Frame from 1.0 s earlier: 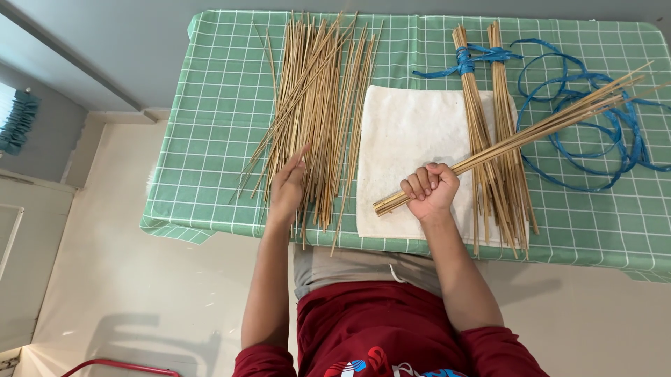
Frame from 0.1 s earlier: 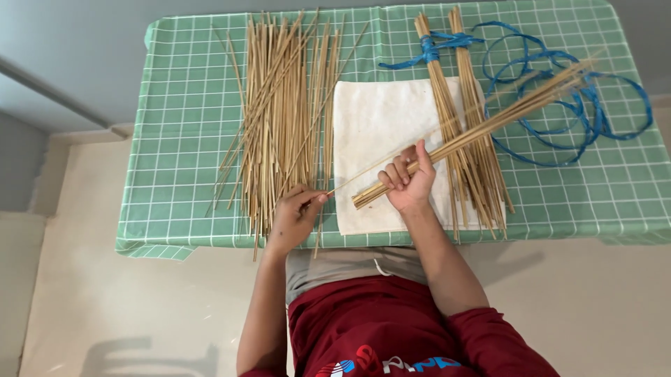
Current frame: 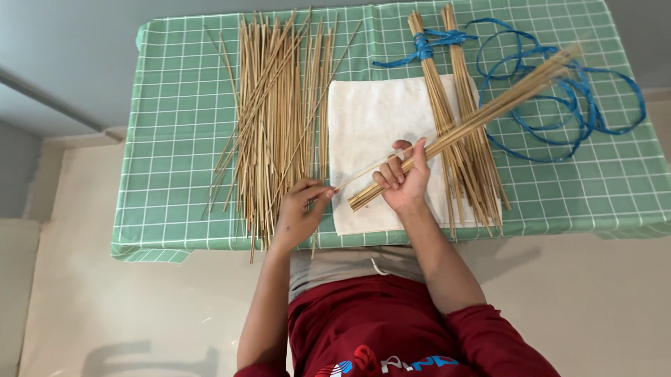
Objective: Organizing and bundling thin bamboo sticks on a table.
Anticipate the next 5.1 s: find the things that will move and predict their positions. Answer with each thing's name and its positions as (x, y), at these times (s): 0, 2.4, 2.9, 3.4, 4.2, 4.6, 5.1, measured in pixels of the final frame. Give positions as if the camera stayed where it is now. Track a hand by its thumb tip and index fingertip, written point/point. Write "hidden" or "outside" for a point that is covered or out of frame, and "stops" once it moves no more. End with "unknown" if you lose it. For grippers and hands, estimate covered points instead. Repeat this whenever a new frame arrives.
untied bundle of bamboo sticks: (468, 127) (465, 132) (464, 129) (464, 129) (457, 133) (479, 136) (496, 134)
left hand: (331, 192)/(336, 189) outside/(378, 369) unknown
right hand: (426, 141)/(399, 150) (418, 139)/(407, 172) (416, 138)/(406, 171) (412, 138)/(405, 171) (402, 143)/(403, 173) (427, 140)/(408, 172) (440, 128)/(424, 163)

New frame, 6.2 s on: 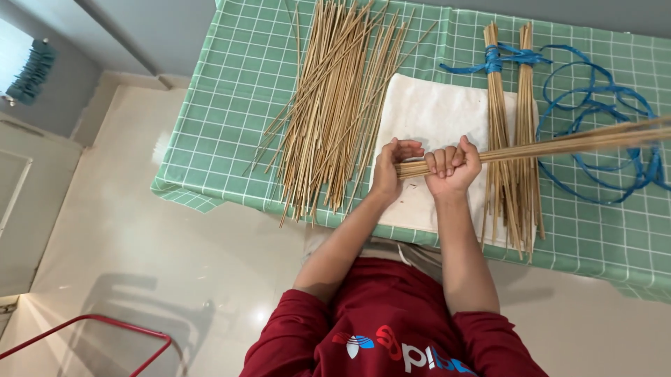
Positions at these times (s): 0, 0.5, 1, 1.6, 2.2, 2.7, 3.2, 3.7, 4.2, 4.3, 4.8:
untied bundle of bamboo sticks: (535, 150) (521, 144) (522, 144) (516, 138) (523, 136) (526, 141) (536, 145) (531, 143) (530, 146) (528, 146) (527, 157)
single bamboo stick: hidden hidden hidden hidden (373, 108) (537, 107) (522, 110) (537, 155) (549, 168) (545, 165) hidden
left hand: (395, 139)/(420, 144) (396, 139)/(418, 145) (401, 149)/(416, 150) (352, 229)/(339, 221) (319, 195)/(322, 194) (399, 170)/(403, 165) (396, 166)/(399, 165) (404, 171)/(405, 168) (407, 173)/(406, 173) (406, 173)/(407, 173) (402, 173)/(411, 164)
right hand: (465, 139)/(457, 166) (461, 134)/(454, 160) (460, 136)/(454, 161) (461, 138)/(456, 163) (460, 140)/(455, 164) (471, 136)/(452, 152) (480, 136)/(457, 134) (508, 157)/(466, 137) (524, 169)/(471, 144) (525, 171)/(473, 142) (507, 149)/(474, 159)

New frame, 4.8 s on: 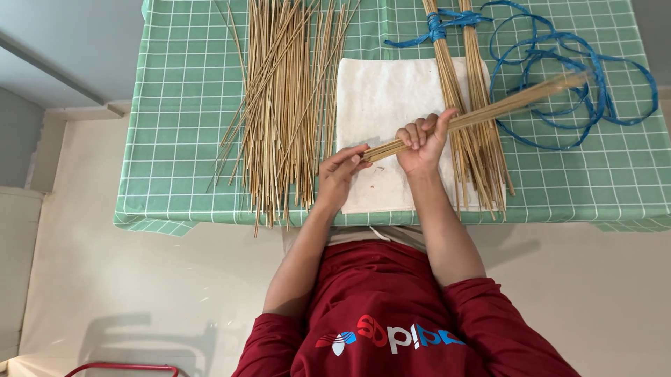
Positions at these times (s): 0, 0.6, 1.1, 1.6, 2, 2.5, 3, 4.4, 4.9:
untied bundle of bamboo sticks: (475, 116) (489, 118) (492, 126) (490, 130) (483, 125) (477, 125) (480, 122) (490, 118) (491, 117)
single bamboo stick: hidden hidden hidden hidden hidden hidden hidden (278, 89) (295, 81)
left hand: (358, 157)/(365, 145) (368, 160)/(361, 139) (357, 153)/(354, 133) (345, 156)/(352, 128) (347, 154)/(354, 133) (284, 185)/(284, 178) (271, 189)/(266, 167) (269, 162)/(260, 141) (267, 165)/(269, 146)
right hand: (455, 112)/(427, 128) (439, 112)/(423, 142) (422, 116)/(419, 147) (417, 120)/(419, 146) (419, 117)/(422, 145) (420, 120)/(425, 144) (417, 123)/(423, 146) stops

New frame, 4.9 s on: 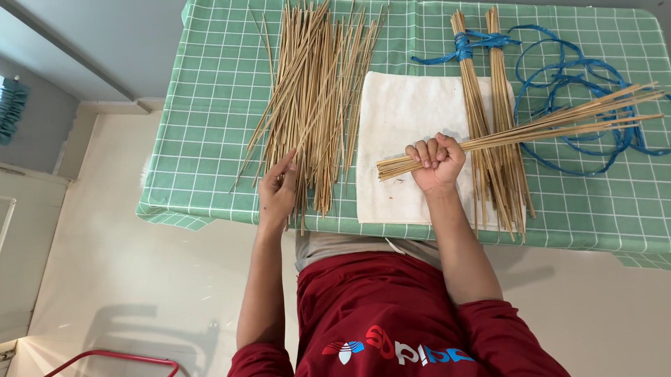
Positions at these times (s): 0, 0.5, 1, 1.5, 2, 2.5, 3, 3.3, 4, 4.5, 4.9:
untied bundle of bamboo sticks: (516, 136) (514, 135) (516, 135) (517, 134) (514, 133) (526, 118) (531, 131) (522, 135) (517, 98) (544, 109) (555, 127)
single bamboo stick: (325, 89) (323, 84) (324, 86) (310, 81) (335, 76) (516, 106) (524, 129) (498, 119) hidden hidden hidden
left hand: (291, 167)/(294, 149) (281, 165)/(285, 150) (277, 164)/(293, 162) (269, 157)/(271, 155) (301, 164)/(311, 152) (385, 177)/(386, 173) (386, 165)/(387, 163) (387, 162)/(389, 160) (393, 155)/(382, 130) (371, 123)/(390, 102) (355, 126)/(398, 85)
right hand: (439, 138)/(444, 161) (438, 138)/(443, 161) (437, 140)/(443, 161) (437, 139)/(442, 161) (437, 137)/(441, 161) (455, 134)/(431, 136) (451, 127)/(430, 155) (453, 126)/(434, 155) (482, 82)/(475, 114) (472, 96)/(461, 131) (465, 115)/(460, 150)

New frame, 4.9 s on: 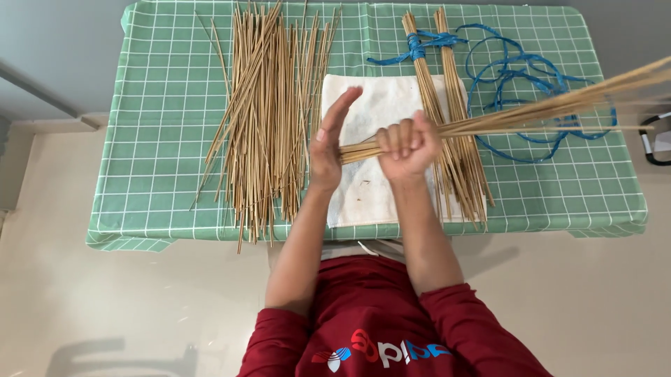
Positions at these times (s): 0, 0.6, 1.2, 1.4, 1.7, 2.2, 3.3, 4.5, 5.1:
untied bundle of bamboo sticks: (503, 119) (496, 99) (499, 112) (503, 119) (493, 120) (479, 133) (455, 135) (458, 136) (464, 131)
left hand: (314, 132)/(353, 88) (326, 139)/(364, 99) (324, 140)/(341, 114) (381, 172)/(364, 127) (385, 172)/(374, 115) (303, 152)/(349, 173) (295, 127)/(312, 158) (293, 147)/(290, 169) (290, 144)/(292, 145)
right hand: (421, 113)/(420, 147) (393, 127)/(403, 149) (417, 124)/(422, 145) (423, 125)/(428, 148) (415, 137)/(417, 157) (376, 141)/(379, 170) (467, 107)/(451, 139) (485, 106)/(470, 141) (475, 105)/(464, 137)

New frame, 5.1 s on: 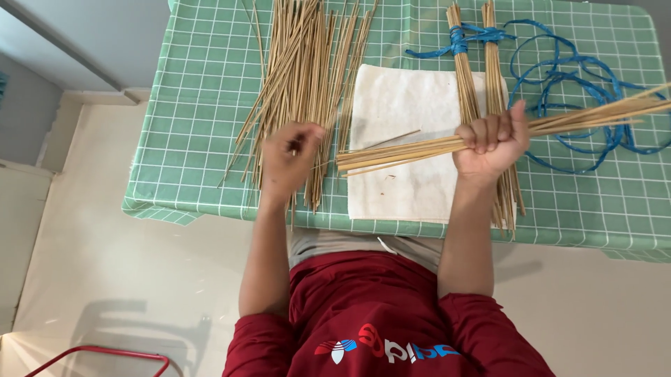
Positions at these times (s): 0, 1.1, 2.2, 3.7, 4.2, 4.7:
untied bundle of bamboo sticks: (505, 133) (513, 131) (516, 144) (516, 141) (528, 132) (529, 128)
very thin bamboo stick: (344, 155) (344, 155) (344, 155) (344, 155) (343, 160) (265, 90)
left hand: (323, 131)/(325, 132) (367, 152)/(366, 154) (337, 127)/(397, 112) (350, 143)/(394, 126) (344, 159)/(338, 161) (288, 84)/(289, 86)
right hand: (521, 106)/(504, 139) (565, 130)/(518, 98) (547, 120)/(528, 148) (540, 121)/(502, 150) (538, 106)/(523, 145) (525, 109)/(507, 140)

